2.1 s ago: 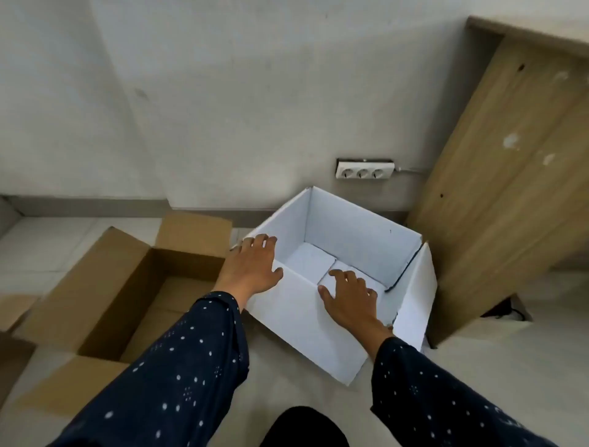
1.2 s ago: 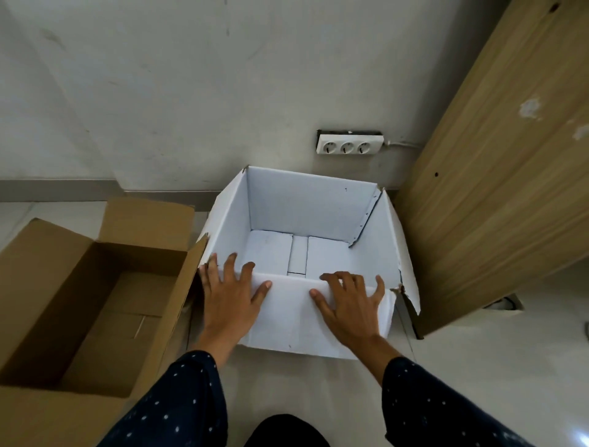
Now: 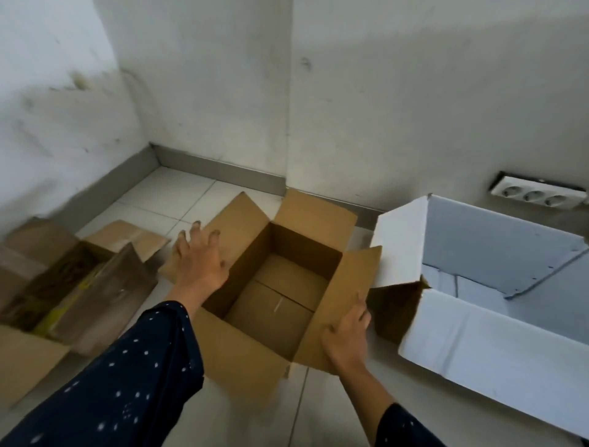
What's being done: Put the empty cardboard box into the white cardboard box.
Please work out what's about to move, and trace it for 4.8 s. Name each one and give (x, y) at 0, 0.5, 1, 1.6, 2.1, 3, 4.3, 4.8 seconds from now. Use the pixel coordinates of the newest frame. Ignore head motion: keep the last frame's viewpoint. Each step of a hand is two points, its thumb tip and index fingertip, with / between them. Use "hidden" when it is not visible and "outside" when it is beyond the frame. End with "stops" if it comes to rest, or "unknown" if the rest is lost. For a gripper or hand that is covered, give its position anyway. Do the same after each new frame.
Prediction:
empty brown cardboard box: (274, 290) (266, 265) (272, 248) (294, 246) (308, 241) (308, 241) (308, 241) (302, 245)
small cardboard box with yellow packaging inside: (64, 295) (64, 295) (64, 295) (64, 295) (64, 295) (126, 259) (173, 206) (167, 208)
left hand: (223, 264)/(212, 232) (190, 274)/(180, 271) (211, 266)/(176, 248) (259, 289)/(238, 263) (143, 258)/(128, 245) (87, 270)/(74, 265) (172, 187)/(165, 175) (235, 218)/(224, 199)
right hand: (326, 326)/(358, 289) (313, 254)/(321, 214) (290, 297)/(327, 287) (355, 250)/(368, 238) (242, 233)/(243, 209) (128, 249)/(131, 235) (208, 194)/(211, 174) (357, 242)/(375, 222)

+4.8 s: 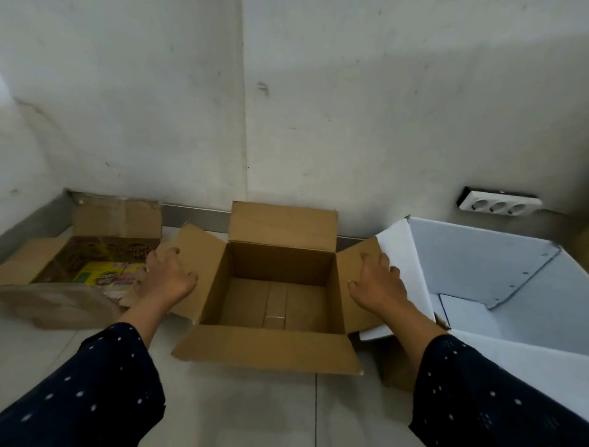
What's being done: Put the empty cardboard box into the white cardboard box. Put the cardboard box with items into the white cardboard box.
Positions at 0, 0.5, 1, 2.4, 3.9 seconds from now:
empty brown cardboard box: (276, 290) (273, 295) (278, 224) (453, 300) hidden
small cardboard box with yellow packaging inside: (92, 267) (92, 267) (92, 267) (92, 267) (117, 273)
left hand: (192, 277)/(175, 253) (186, 271)/(184, 270) (187, 161)/(180, 154) (445, 270)/(434, 251) (66, 300)/(73, 291)
right hand: (349, 283)/(364, 256) (355, 271)/(363, 261) (416, 185)/(414, 171) outside (157, 298)/(186, 287)

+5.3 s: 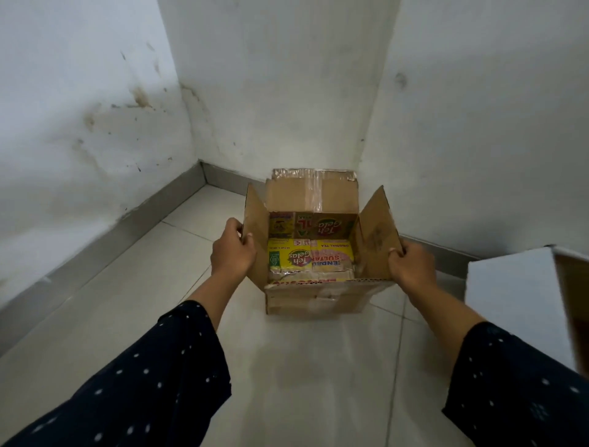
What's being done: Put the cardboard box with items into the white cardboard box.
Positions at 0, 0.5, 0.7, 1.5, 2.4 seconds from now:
small cardboard box with yellow packaging inside: (313, 249) outside outside outside outside
left hand: (247, 231)/(244, 233) (524, 156)/(506, 156) outside outside/(579, 313) (554, 337)/(538, 312)
right hand: (396, 249)/(387, 253) outside outside outside outside

